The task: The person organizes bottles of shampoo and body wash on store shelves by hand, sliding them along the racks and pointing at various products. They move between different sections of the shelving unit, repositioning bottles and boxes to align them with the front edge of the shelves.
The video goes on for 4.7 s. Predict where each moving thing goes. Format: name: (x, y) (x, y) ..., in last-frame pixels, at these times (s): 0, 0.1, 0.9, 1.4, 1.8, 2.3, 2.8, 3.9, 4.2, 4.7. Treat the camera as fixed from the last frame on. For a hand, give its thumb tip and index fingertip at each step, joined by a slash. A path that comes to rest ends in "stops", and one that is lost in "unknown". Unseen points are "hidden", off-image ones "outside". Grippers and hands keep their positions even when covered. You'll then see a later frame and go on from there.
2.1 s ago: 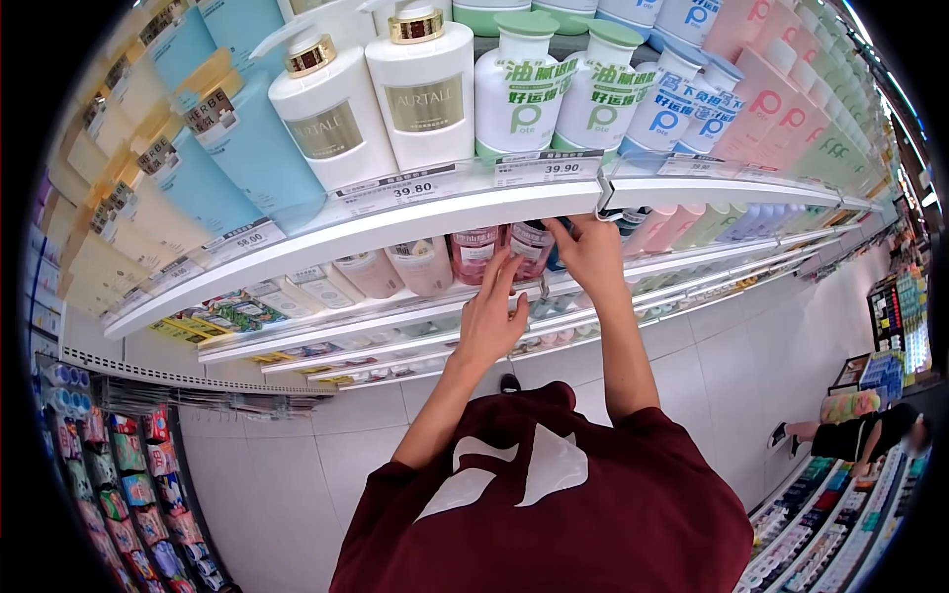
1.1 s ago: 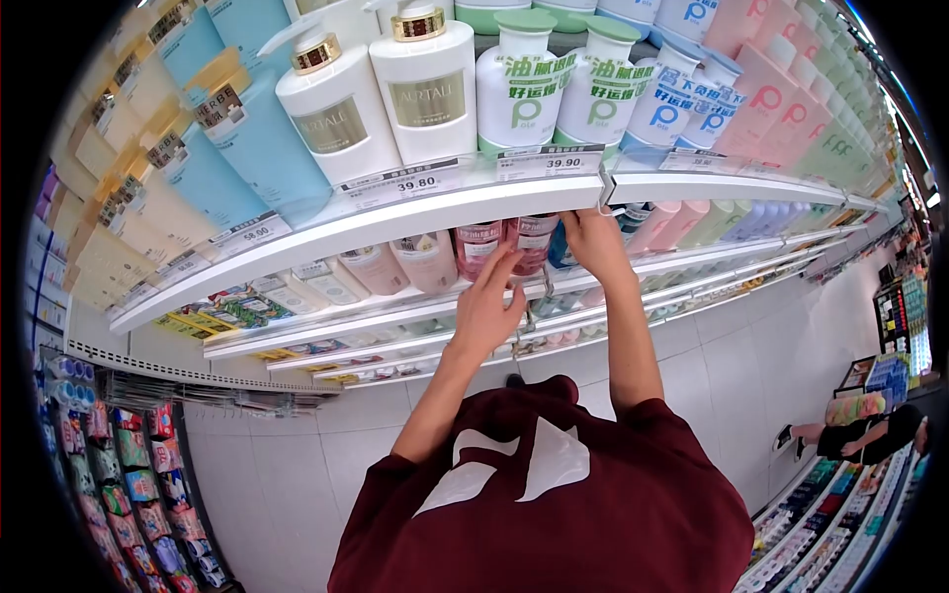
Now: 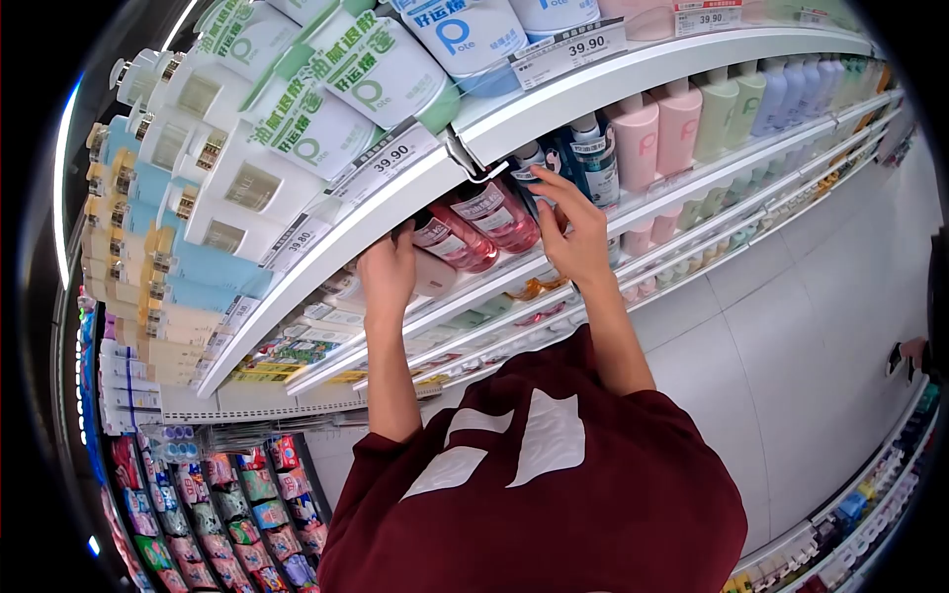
left hand: (410, 221)/(396, 207) (409, 221)/(395, 207) (403, 235)/(395, 223) (641, 299)/(652, 299) (588, 264)/(602, 254) (472, 279)/(463, 261) (478, 275)/(473, 260) (388, 319)/(386, 303) (354, 351)/(352, 337) (333, 355)/(325, 338)
right hand: (541, 202)/(534, 185) (544, 199)/(536, 184) (671, 220)/(677, 208) (705, 305)/(715, 291) (649, 257)/(646, 243) (513, 251)/(516, 242) (519, 247)/(522, 243) (428, 294)/(434, 293) (423, 294)/(430, 291) (355, 346)/(354, 330)

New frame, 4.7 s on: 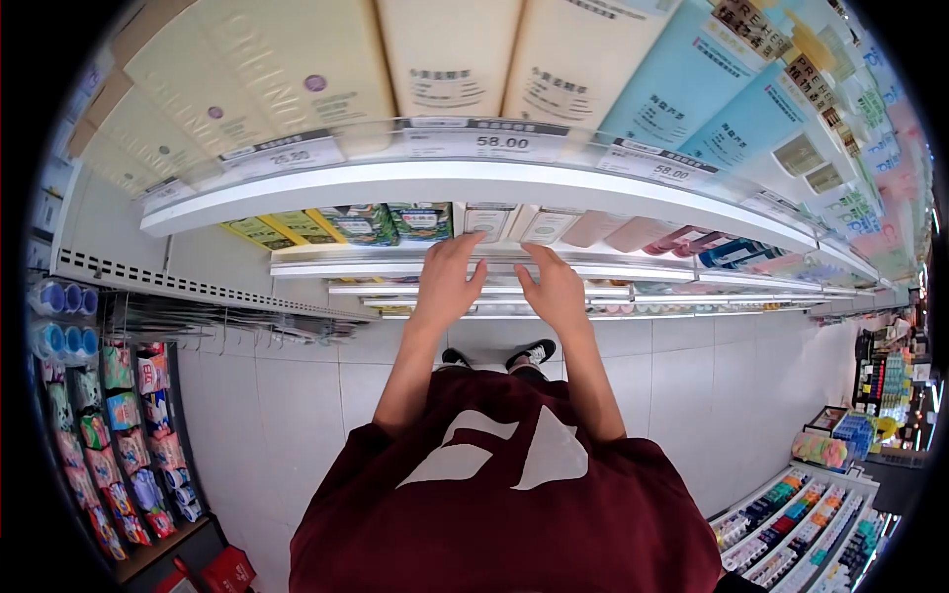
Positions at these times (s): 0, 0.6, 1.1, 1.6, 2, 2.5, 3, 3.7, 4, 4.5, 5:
left hand: (483, 259)/(484, 231) (396, 272)/(383, 243) (381, 293)/(346, 262) (345, 264)/(334, 233) (334, 263)/(331, 228) (289, 271)/(286, 243) (278, 258)/(266, 242) (282, 266)/(266, 243) (291, 278)/(286, 255) (327, 302)/(331, 281) (407, 311)/(413, 287)
right hand: (521, 262)/(526, 243) (500, 281)/(501, 263) (408, 291)/(395, 266) (371, 255)/(375, 242) (371, 250)/(378, 248) (359, 259)/(367, 254) (291, 258)/(295, 240) (315, 245)/(320, 249) (339, 259)/(349, 248) (423, 307)/(444, 280) (499, 368)/(522, 346)

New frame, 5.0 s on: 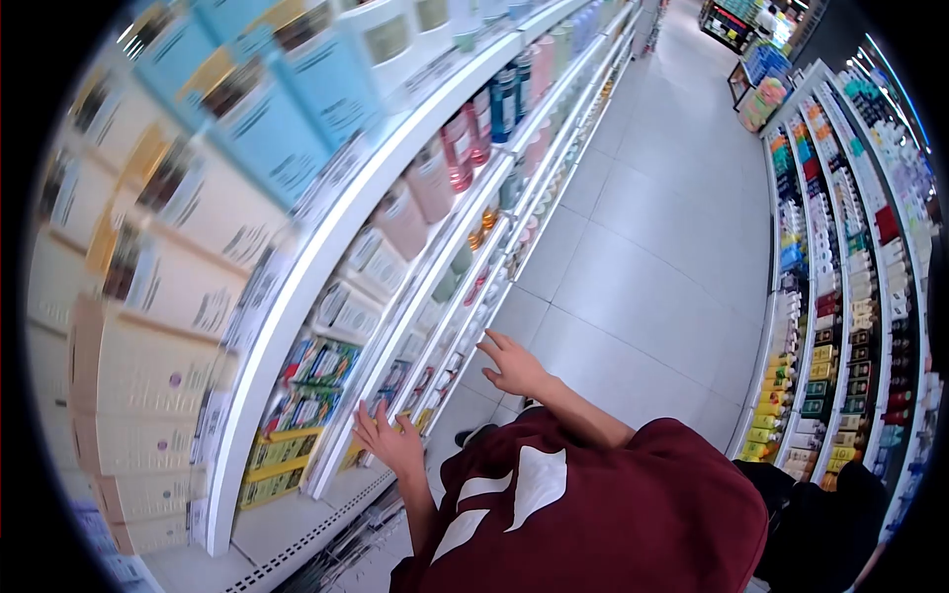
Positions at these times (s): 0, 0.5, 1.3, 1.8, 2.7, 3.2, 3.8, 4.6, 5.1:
left hand: (397, 415)/(380, 400) (473, 317)/(468, 302) (596, 171)/(597, 166) (605, 103)/(609, 99) (628, 70)/(632, 64) (642, 65)/(648, 64) (630, 26)/(631, 22) (617, 15)/(611, 10) (614, 14)/(609, 12)
right hand: (486, 369)/(479, 340) (597, 304)/(594, 284) (663, 227)/(660, 227) (673, 166)/(671, 169) (700, 109)/(691, 101) (710, 107)/(708, 104) (687, 54)/(683, 51) (614, 15)/(612, 16) (613, 15)/(611, 16)

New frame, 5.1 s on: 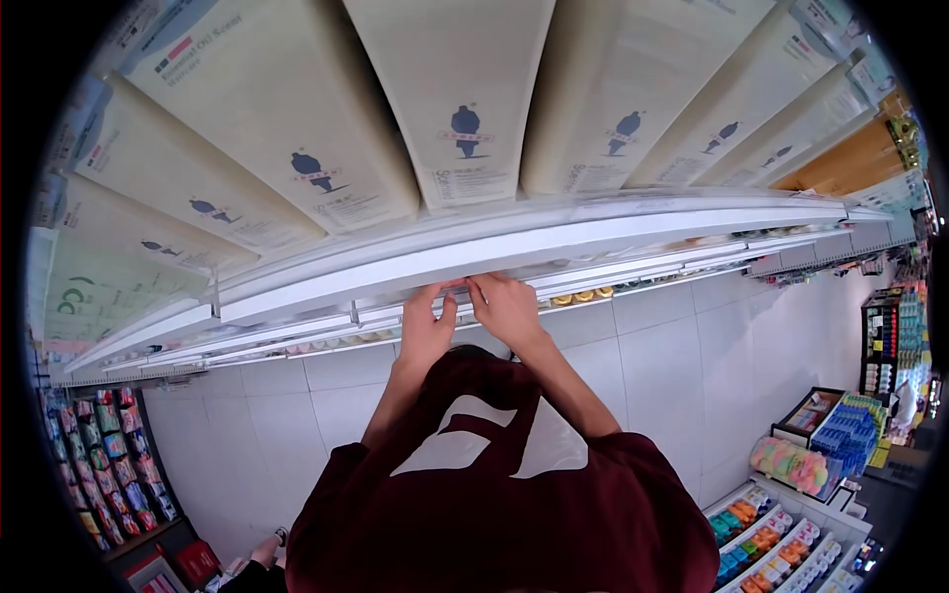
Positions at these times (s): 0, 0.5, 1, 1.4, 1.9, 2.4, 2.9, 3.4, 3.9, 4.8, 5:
left hand: (448, 291)/(455, 274) (478, 297)/(489, 281) (577, 282)/(587, 261) (578, 270)/(587, 254) (581, 269)/(590, 253) (577, 267)/(585, 252) (579, 271)/(587, 252) (530, 287)/(526, 248) (530, 288)/(514, 243) (533, 299)/(523, 253) (532, 297)/(522, 252)
right hand: (472, 282)/(473, 278) (532, 281)/(532, 280) (584, 269)/(586, 265) (587, 266)/(589, 262) (588, 267)/(590, 266) (587, 277)/(590, 263) (591, 275)/(591, 266) (576, 277)/(579, 261) (537, 291)/(560, 242) stops

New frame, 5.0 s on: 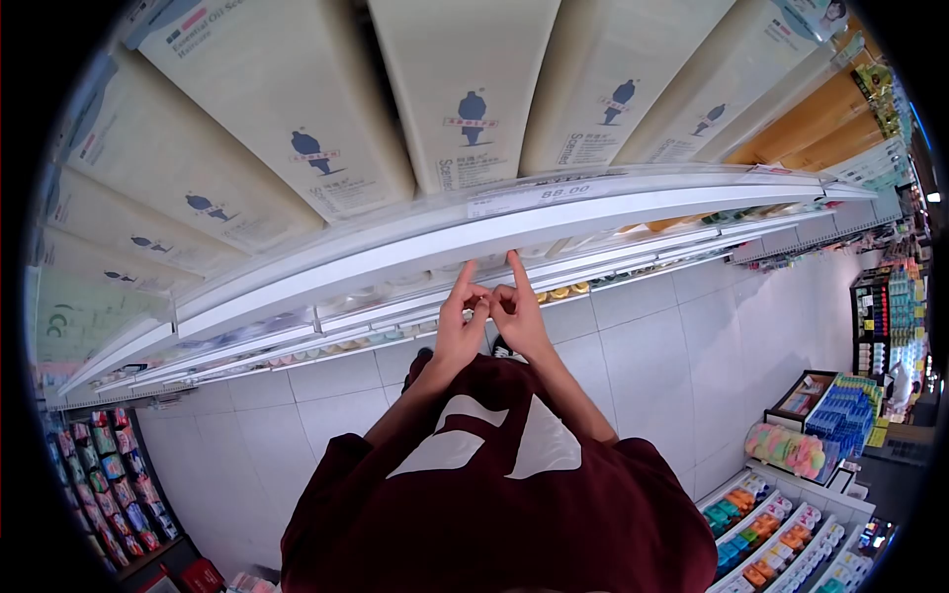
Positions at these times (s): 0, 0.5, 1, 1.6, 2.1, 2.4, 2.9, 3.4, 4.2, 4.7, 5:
left hand: (484, 299)/(471, 253) (485, 298)/(471, 253) (485, 300)/(473, 257) (453, 317)/(434, 273) (447, 314)/(424, 259) (448, 316)/(426, 261) (443, 325)/(426, 268) (408, 327)/(380, 284) (405, 335)/(388, 283) (408, 333)/(390, 283) (402, 335)/(383, 287)
right hand: (491, 298)/(511, 246) (488, 299)/(513, 247) (490, 301)/(516, 250) (460, 308)/(480, 258) (449, 299)/(471, 252) (447, 300)/(471, 252) (445, 309)/(473, 257) (436, 320)/(444, 271) (419, 323)/(434, 272) unknown

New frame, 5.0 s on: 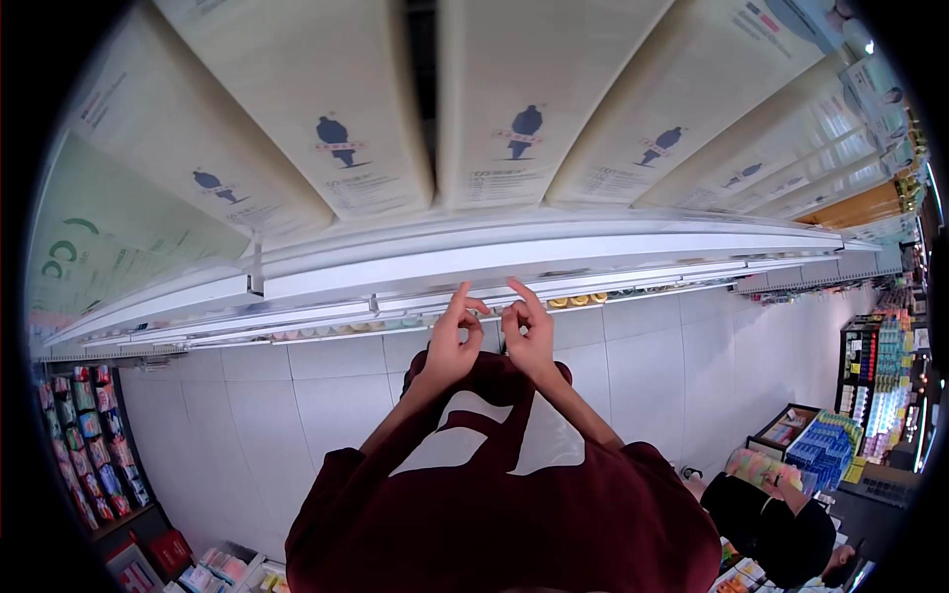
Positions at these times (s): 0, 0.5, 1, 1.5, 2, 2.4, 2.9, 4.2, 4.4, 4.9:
left hand: (473, 324)/(466, 273) (440, 315)/(412, 268) (440, 327)/(417, 275) (407, 329)/(407, 291) (392, 332)/(398, 301) (403, 332)/(415, 307) (447, 328)/(463, 296) (653, 303)/(655, 251) (657, 296)/(647, 243) (648, 302)/(643, 249)
right hand: (503, 311)/(512, 269) (452, 323)/(474, 267) (454, 314)/(473, 269) (438, 298)/(434, 289) (448, 281)/(440, 283) (477, 286)/(470, 287) (508, 310)/(500, 308) (675, 300)/(681, 272) (672, 278)/(683, 247) (666, 283)/(672, 246)

